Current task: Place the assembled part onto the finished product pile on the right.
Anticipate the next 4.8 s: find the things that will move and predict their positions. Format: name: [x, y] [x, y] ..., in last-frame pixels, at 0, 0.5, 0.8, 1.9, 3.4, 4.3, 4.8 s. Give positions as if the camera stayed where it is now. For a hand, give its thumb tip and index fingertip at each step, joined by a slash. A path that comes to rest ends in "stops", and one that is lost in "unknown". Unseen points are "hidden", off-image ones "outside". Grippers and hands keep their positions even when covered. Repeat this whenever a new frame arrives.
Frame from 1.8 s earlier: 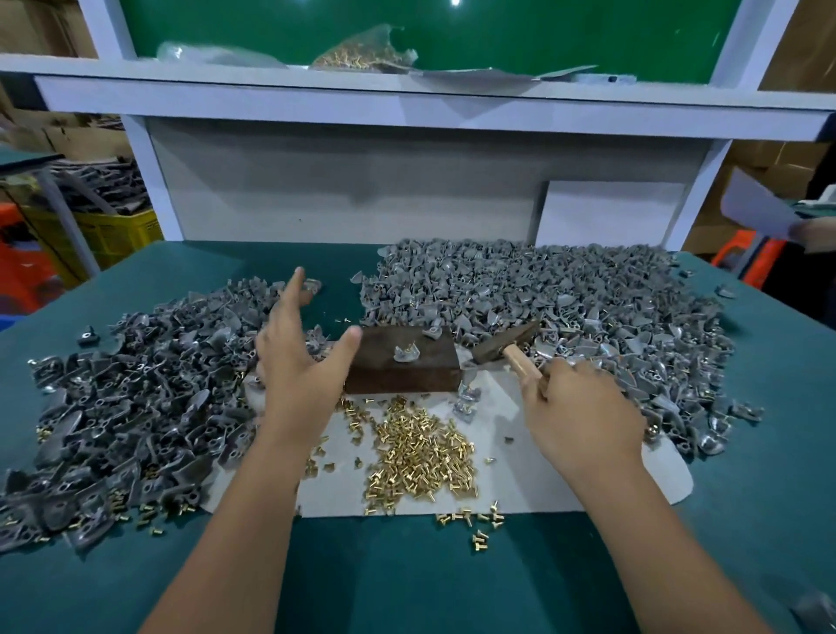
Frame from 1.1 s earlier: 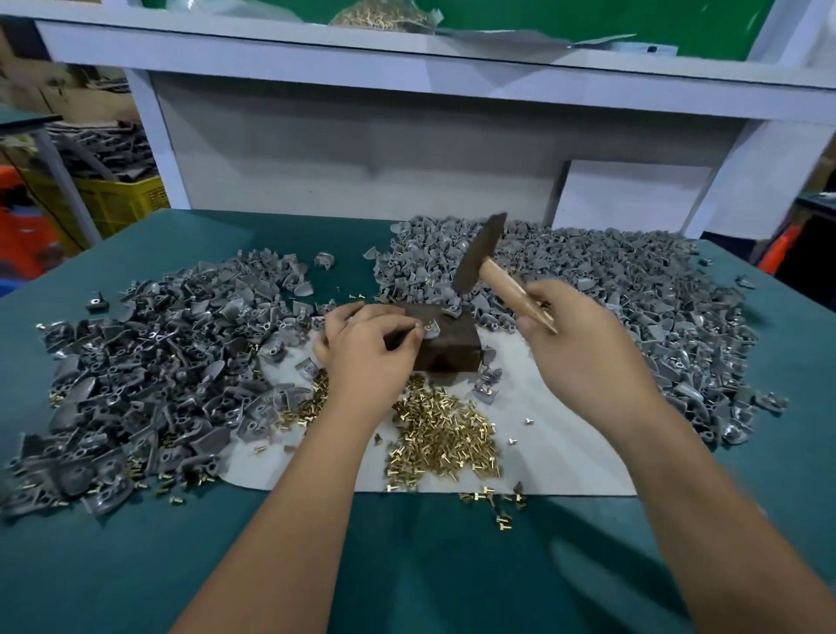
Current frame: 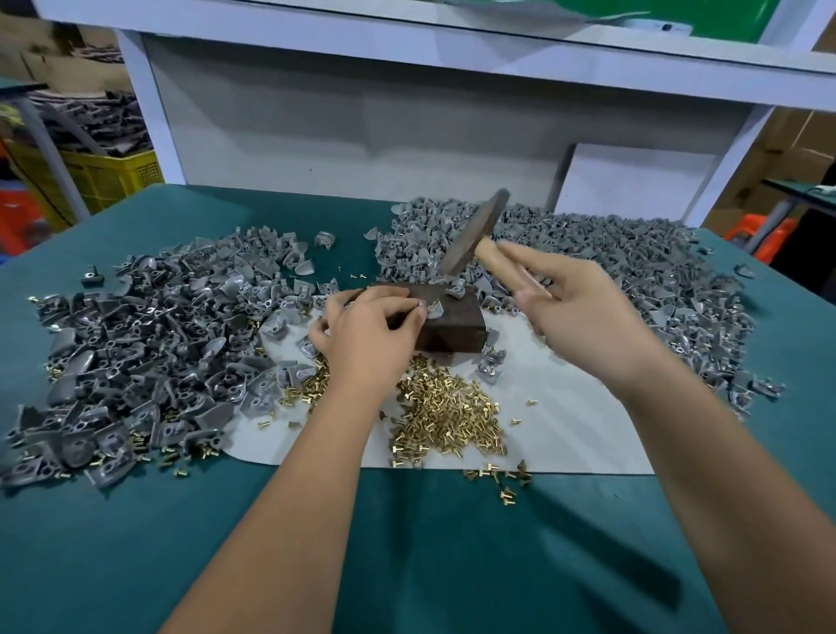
wooden-handled hammer: [499, 264] [511, 308] [586, 393] [586, 393] [586, 393] [586, 393] [540, 332]
right hand: [522, 292]/[497, 237] [524, 308]/[521, 297] [435, 298]/[429, 300] [434, 299]/[433, 305] [447, 291]/[431, 301] [433, 305]/[430, 310] [546, 346]/[568, 348]

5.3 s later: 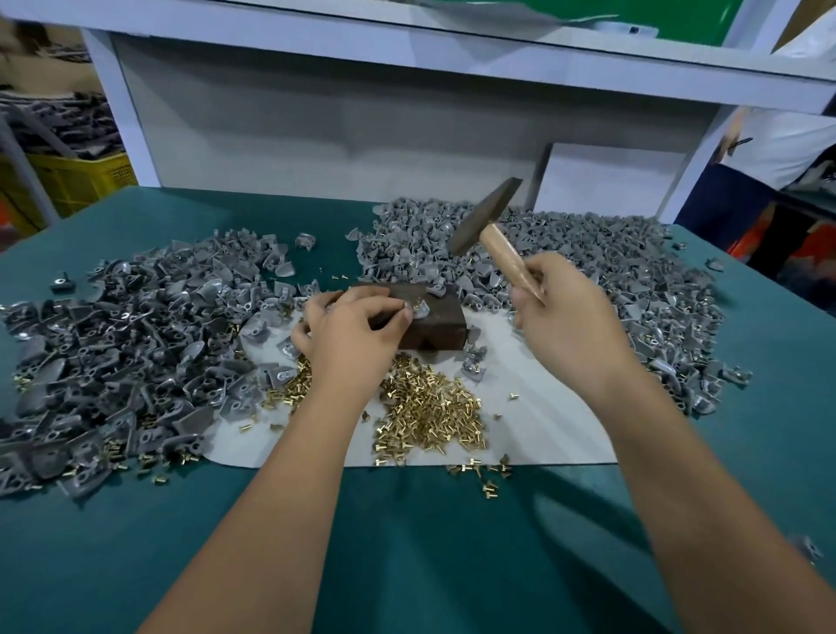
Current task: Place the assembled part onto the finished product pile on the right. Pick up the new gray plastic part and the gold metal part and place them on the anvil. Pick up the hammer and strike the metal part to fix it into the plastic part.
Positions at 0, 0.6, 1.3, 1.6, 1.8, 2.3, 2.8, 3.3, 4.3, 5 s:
wooden-handled hammer: [507, 259] [456, 275] [459, 283] [451, 282] [448, 281] [519, 267] [549, 336] [577, 401] stops
right hand: [517, 284]/[512, 266] [492, 288]/[450, 245] [494, 296]/[450, 247] [492, 293]/[437, 244] [484, 294]/[431, 246] [528, 283]/[510, 244] [463, 284]/[451, 280] [406, 286]/[420, 300] [415, 297]/[419, 295] [415, 297]/[416, 313]

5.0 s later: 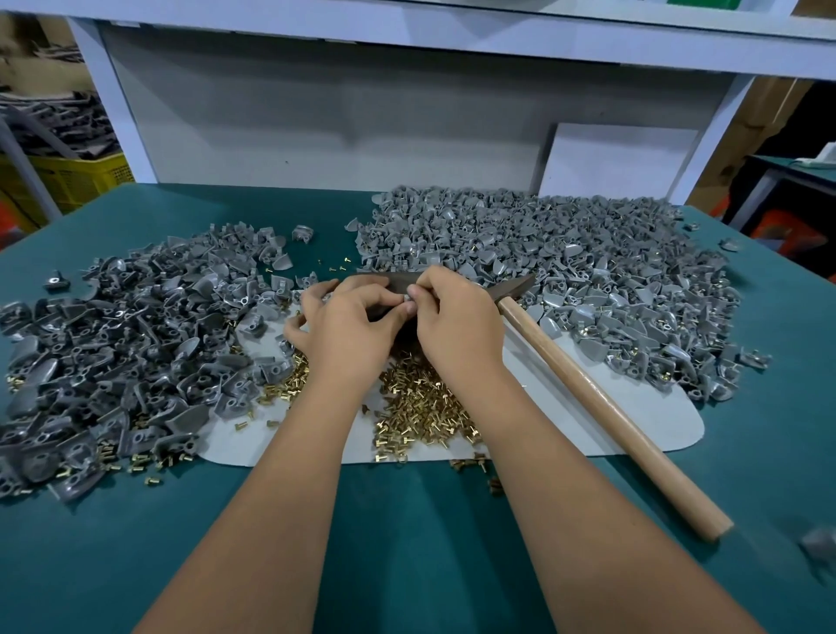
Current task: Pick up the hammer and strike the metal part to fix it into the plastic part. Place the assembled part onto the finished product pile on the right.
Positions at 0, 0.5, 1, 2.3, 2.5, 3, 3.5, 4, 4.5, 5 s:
wooden-handled hammer: [588, 390] [517, 316] [512, 257] [440, 236] [440, 255] [449, 259] [521, 256] [514, 320] hidden hidden
left hand: [413, 295]/[409, 305] [414, 293]/[407, 299] [405, 289]/[407, 295] [410, 289]/[403, 293] [408, 288]/[403, 291] [409, 286]/[408, 294] [400, 287]/[406, 293] [402, 287]/[408, 294] [391, 278]/[401, 265] [412, 266]/[377, 223]
right hand: [416, 286]/[417, 303] [533, 320]/[552, 333] [516, 274]/[518, 262] [475, 257]/[447, 206] [471, 263]/[439, 218] [475, 270]/[449, 222] [532, 262]/[528, 214] [532, 324]/[523, 331] [441, 264]/[433, 251] [433, 277]/[421, 260]

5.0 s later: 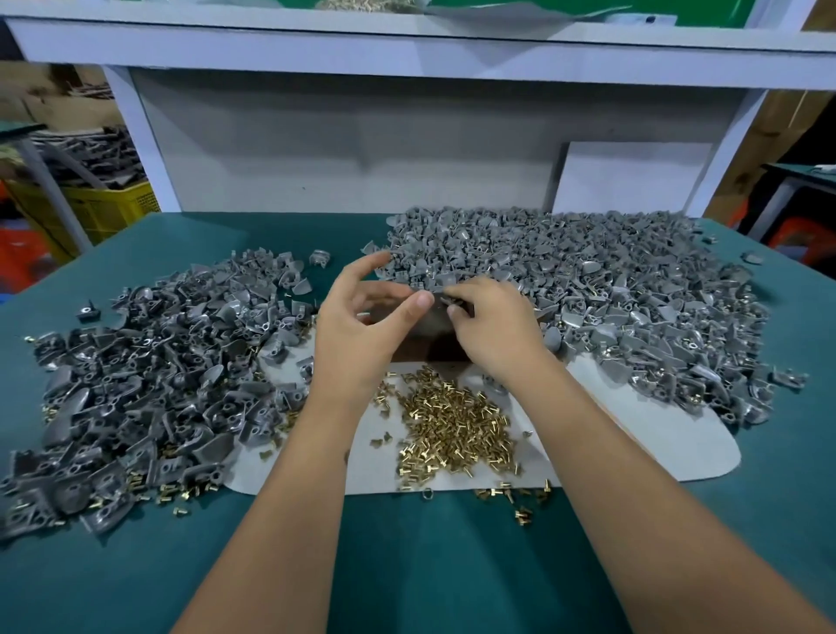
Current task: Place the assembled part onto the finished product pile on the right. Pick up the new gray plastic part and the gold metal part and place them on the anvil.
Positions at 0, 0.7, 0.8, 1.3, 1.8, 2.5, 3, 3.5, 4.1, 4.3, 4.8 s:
small gray plastic part: [441, 299] [430, 315] [430, 315] [430, 315] [423, 320] [422, 319] [421, 319] [419, 320] [420, 316] [420, 317] hidden
small gold rivet: hidden hidden hidden hidden [474, 332] [466, 326] [426, 316] hidden hidden hidden hidden
left hand: [433, 293]/[396, 251] [381, 310]/[385, 278] [375, 319]/[387, 291] [396, 313]/[416, 310] [436, 319]/[440, 313] [410, 312]/[409, 295] [413, 310]/[412, 311] stops
right hand: [451, 300]/[439, 283] [424, 378]/[417, 370] [420, 391]/[420, 380] [421, 377]/[425, 382] [470, 336]/[463, 329] [465, 330]/[456, 322] [436, 316]/[416, 293] [433, 307]/[384, 271] [424, 310]/[419, 316] [423, 310]/[419, 316] [423, 302]/[421, 310]

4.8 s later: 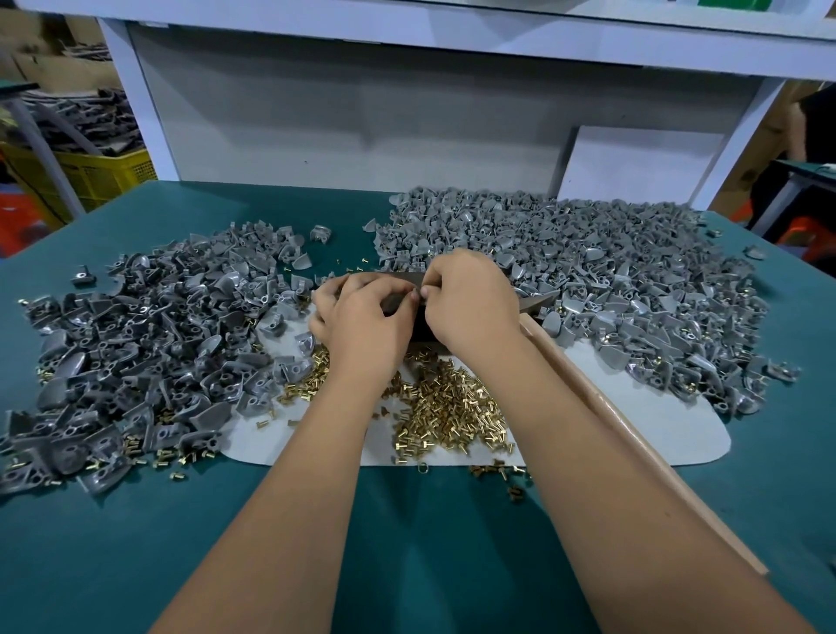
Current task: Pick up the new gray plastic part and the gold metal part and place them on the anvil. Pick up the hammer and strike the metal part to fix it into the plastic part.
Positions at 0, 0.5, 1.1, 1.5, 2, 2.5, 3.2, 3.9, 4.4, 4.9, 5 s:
wooden-handled hammer: [606, 408] [606, 408] [606, 408] [606, 408] [606, 408] [606, 408] [606, 408] [550, 331] [502, 261] [454, 271] [455, 257]
right hand: [425, 280]/[423, 289] [422, 280]/[419, 291] [419, 284]/[421, 285] [422, 283]/[423, 293] [454, 276]/[431, 277] [425, 285]/[422, 293] [427, 284]/[419, 289] [542, 342]/[558, 360] [503, 274]/[489, 222] [485, 274]/[449, 225] [487, 270]/[454, 219]

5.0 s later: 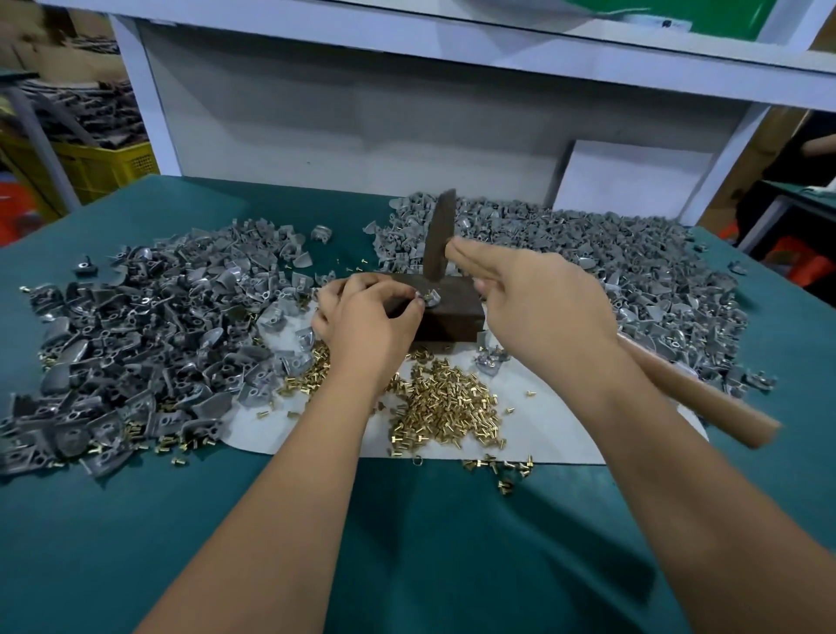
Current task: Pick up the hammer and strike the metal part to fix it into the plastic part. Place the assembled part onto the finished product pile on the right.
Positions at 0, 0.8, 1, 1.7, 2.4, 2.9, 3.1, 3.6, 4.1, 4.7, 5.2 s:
wooden-handled hammer: [462, 256] [464, 265] [464, 266] [472, 264] [537, 318] [597, 389] stops
right hand: [485, 273]/[455, 224] [487, 291]/[446, 235] [482, 289]/[446, 233] [489, 290]/[448, 241] [545, 328]/[537, 342] [419, 274]/[425, 290] [418, 280]/[429, 291] [431, 284]/[432, 283] [430, 282]/[429, 294] [442, 302]/[435, 270] [410, 369]/[414, 363]

